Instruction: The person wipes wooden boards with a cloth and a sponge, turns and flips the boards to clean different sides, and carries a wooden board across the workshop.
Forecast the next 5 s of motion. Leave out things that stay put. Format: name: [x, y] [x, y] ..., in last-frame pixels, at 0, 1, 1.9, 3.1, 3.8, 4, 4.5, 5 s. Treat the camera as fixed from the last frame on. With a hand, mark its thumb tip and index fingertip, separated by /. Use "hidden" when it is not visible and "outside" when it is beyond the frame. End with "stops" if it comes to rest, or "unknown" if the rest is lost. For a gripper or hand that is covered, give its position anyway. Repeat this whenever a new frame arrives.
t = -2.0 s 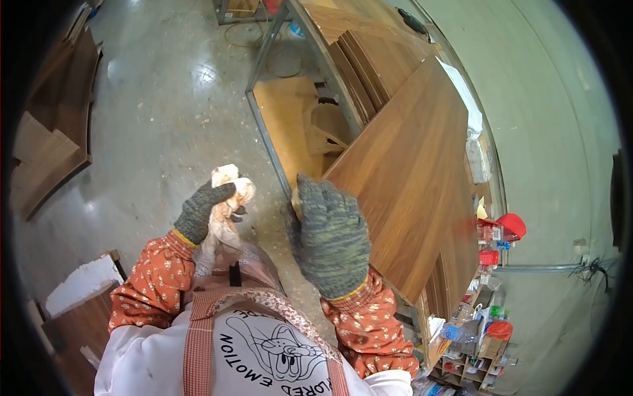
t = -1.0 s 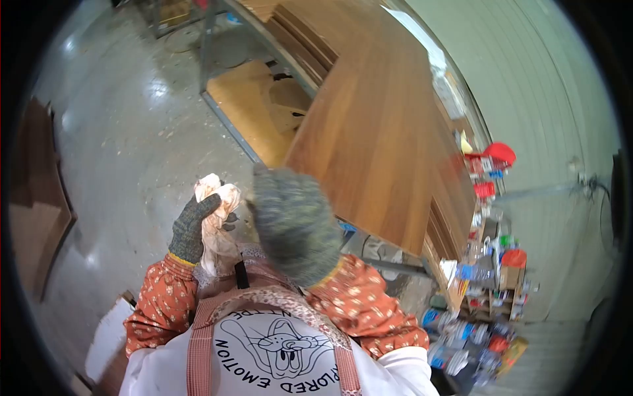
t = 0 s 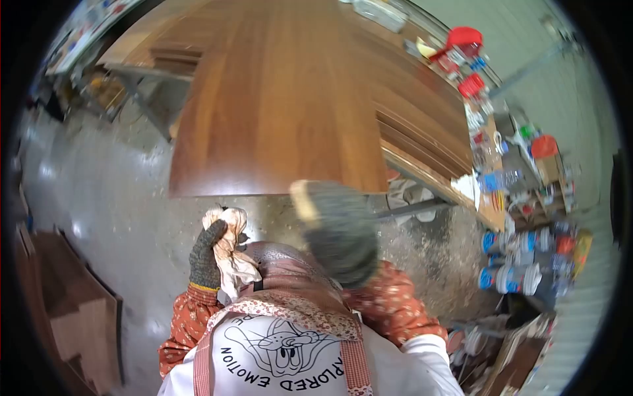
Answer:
stained white cloth: [232, 247] [347, 244] [100, 261] [82, 98] [84, 92] [78, 105] [76, 105] [78, 70]
pale yellow sponge: [303, 201] [414, 205] [319, 168] [277, 34] [113, 52] [85, 66] [92, 66] [180, 52]
long glossy brown wooden board: [277, 84] [280, 74] [180, 83] [194, 48] [207, 37] stops
left hand: [219, 225]/[228, 214] [329, 189]/[333, 177] [63, 240]/[65, 226] [80, 78]/[81, 78] [83, 83]/[89, 82] [77, 96]/[82, 96] [74, 97]/[80, 95] [77, 71]/[80, 66]
right hand: [309, 214]/[306, 190] [416, 213]/[416, 197] [312, 186]/[320, 150] [277, 26]/[292, 29] [110, 61]/[117, 40] [88, 70]/[88, 54] [94, 72]/[92, 57] [174, 58]/[185, 50]

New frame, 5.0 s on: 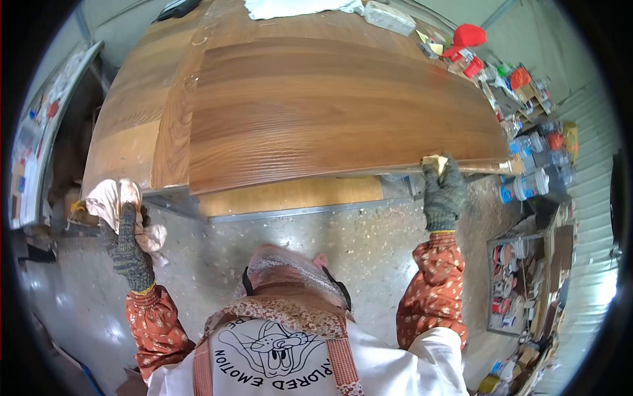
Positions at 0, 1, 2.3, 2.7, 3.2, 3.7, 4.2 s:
stained white cloth: [124, 210] [344, 147] [359, 140] [396, 143] [452, 152] [455, 152] [486, 158]
pale yellow sponge: [434, 163] [421, 157] [467, 160] [512, 164] [513, 161] [513, 162] [517, 167]
long glossy brown wooden board: [351, 114] [412, 126] [410, 117] [421, 120] [440, 122] [439, 121] [363, 106]
left hand: [126, 213]/[122, 201] [358, 163]/[382, 142] [358, 163]/[379, 135] [390, 165]/[409, 130] [442, 166]/[458, 142] [446, 160]/[458, 142] [481, 164]/[490, 150]
right hand: [422, 166]/[429, 157] [422, 164]/[426, 157] [467, 166]/[470, 151] [511, 165]/[515, 161] [512, 163]/[515, 157] [511, 167]/[516, 159] [514, 169]/[520, 165]

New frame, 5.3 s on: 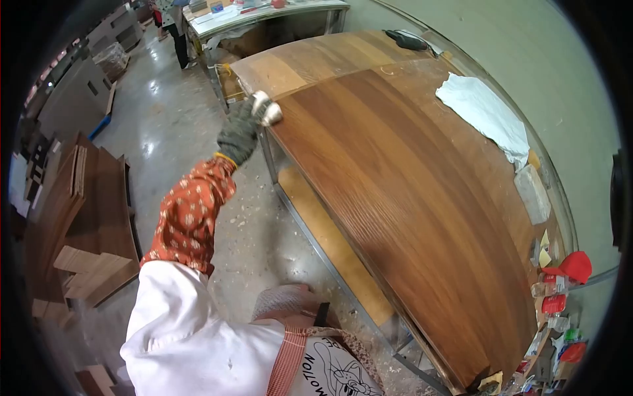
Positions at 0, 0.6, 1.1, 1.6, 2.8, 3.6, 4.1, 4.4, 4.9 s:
stained white cloth: [265, 109] [285, 81] [242, 67] [477, 260] [452, 363] [408, 324] [411, 319] [419, 329] outside
pale yellow sponge: [491, 381] [529, 329] [535, 356] hidden [570, 248] [562, 294] outside outside outside
long glossy brown wooden board: [410, 213] [410, 213] [463, 175] [543, 295] [478, 234] [502, 285] [492, 290] [492, 292] [514, 302]
left hand: [253, 121]/[267, 100] [291, 97]/[299, 74] [249, 74]/[250, 65] [469, 278]/[482, 256] [460, 368]/[443, 354] [424, 301]/[433, 289] [411, 295]/[446, 281] [417, 300]/[454, 291] [438, 389]/[451, 368]
right hand: [521, 345]/[525, 342] [532, 269]/[536, 277] [538, 362]/[540, 358] unknown

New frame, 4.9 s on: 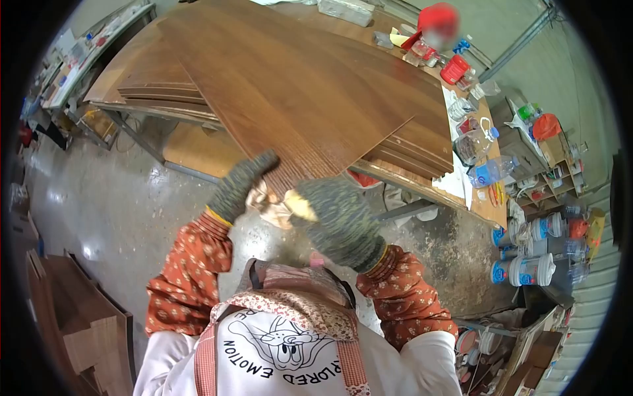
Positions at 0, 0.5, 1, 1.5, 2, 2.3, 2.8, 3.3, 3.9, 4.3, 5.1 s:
stained white cloth: [270, 206] [232, 235] [231, 235] [200, 252] [199, 248] [192, 264] [277, 228] [155, 303] hidden hidden hidden
pale yellow sponge: [300, 205] [416, 141] [425, 136] [390, 160] [359, 99] [386, 135] [355, 176] [238, 90] [210, 70] [245, 36] [302, 6]
long glossy brown wooden board: [272, 79] [268, 97] [272, 94] [243, 99] [243, 88] [244, 87] [233, 102] [164, 141] [156, 103] [174, 77] [204, 68]
left hand: [268, 177]/[272, 157] [210, 189]/[217, 183] [211, 188]/[217, 178] [157, 206]/[162, 200] [155, 206]/[160, 201] [159, 241]/[172, 229] [255, 222]/[247, 206] [132, 285]/[132, 271] [89, 261]/[96, 252] [78, 257]/[85, 251] [81, 263]/[86, 266]
right hand: [297, 229]/[293, 198] [400, 150]/[400, 138] [411, 137]/[414, 128] [391, 167]/[393, 145] [352, 107]/[353, 96] [385, 142]/[382, 124] [358, 193]/[345, 162] [236, 94]/[237, 88] [209, 77]/[212, 71] [241, 41]/[246, 38] [298, 10]/[306, 4]

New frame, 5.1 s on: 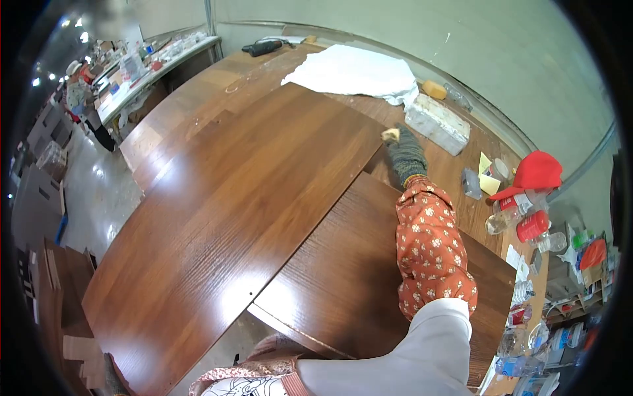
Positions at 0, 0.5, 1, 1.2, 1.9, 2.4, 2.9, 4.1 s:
stained white cloth: hidden hidden [76, 322] [91, 316] [150, 319] [168, 267] [134, 354] [382, 130]
long glossy brown wooden board: [247, 213] [190, 239] [160, 250] [160, 250] [188, 251] [171, 253] [171, 249] [238, 208]
left hand: [108, 356]/[112, 355] [109, 343]/[112, 341] [70, 318]/[72, 316] [92, 326]/[89, 305] [117, 344]/[122, 330] [113, 346]/[117, 333] [113, 346]/[118, 334] [118, 341]/[122, 335]
right hand: [384, 142]/[396, 130] [423, 164]/[437, 149] [176, 315]/[166, 269] [110, 347]/[86, 304] [154, 348]/[137, 333] [159, 273]/[172, 245] [132, 357]/[136, 354] [373, 126]/[382, 121]

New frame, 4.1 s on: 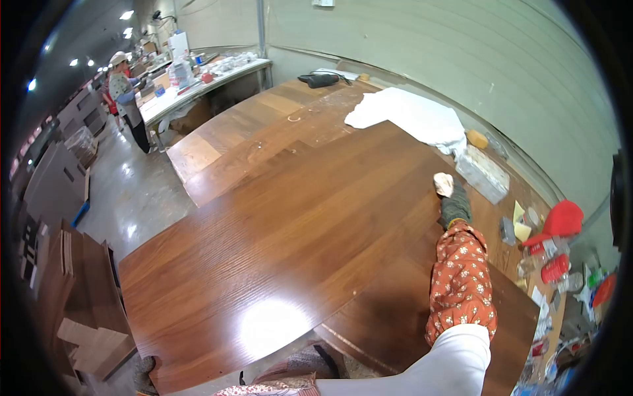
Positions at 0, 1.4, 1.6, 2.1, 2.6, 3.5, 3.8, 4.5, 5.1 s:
stained white cloth: [444, 184] [105, 274] [110, 307] [182, 315] [439, 390] outside outside [316, 228] [177, 226]
long glossy brown wooden board: [302, 243] [229, 272] [236, 272] [251, 235] [236, 224] [312, 306] [309, 300] [251, 298] [305, 305]
left hand: [148, 358]/[153, 352] [140, 353]/[148, 341] [115, 309]/[127, 304] [100, 231]/[107, 218] [52, 288]/[44, 272] [161, 348]/[151, 333] [138, 348]/[145, 331] [153, 358]/[158, 341] [157, 355]/[166, 350]
right hand: [438, 180]/[444, 175] [105, 282]/[103, 267] [108, 315]/[105, 299] [185, 337]/[173, 310] [421, 363]/[453, 368] [362, 387]/[364, 376] outside/[404, 390] [307, 229]/[316, 225] [172, 230]/[179, 228]

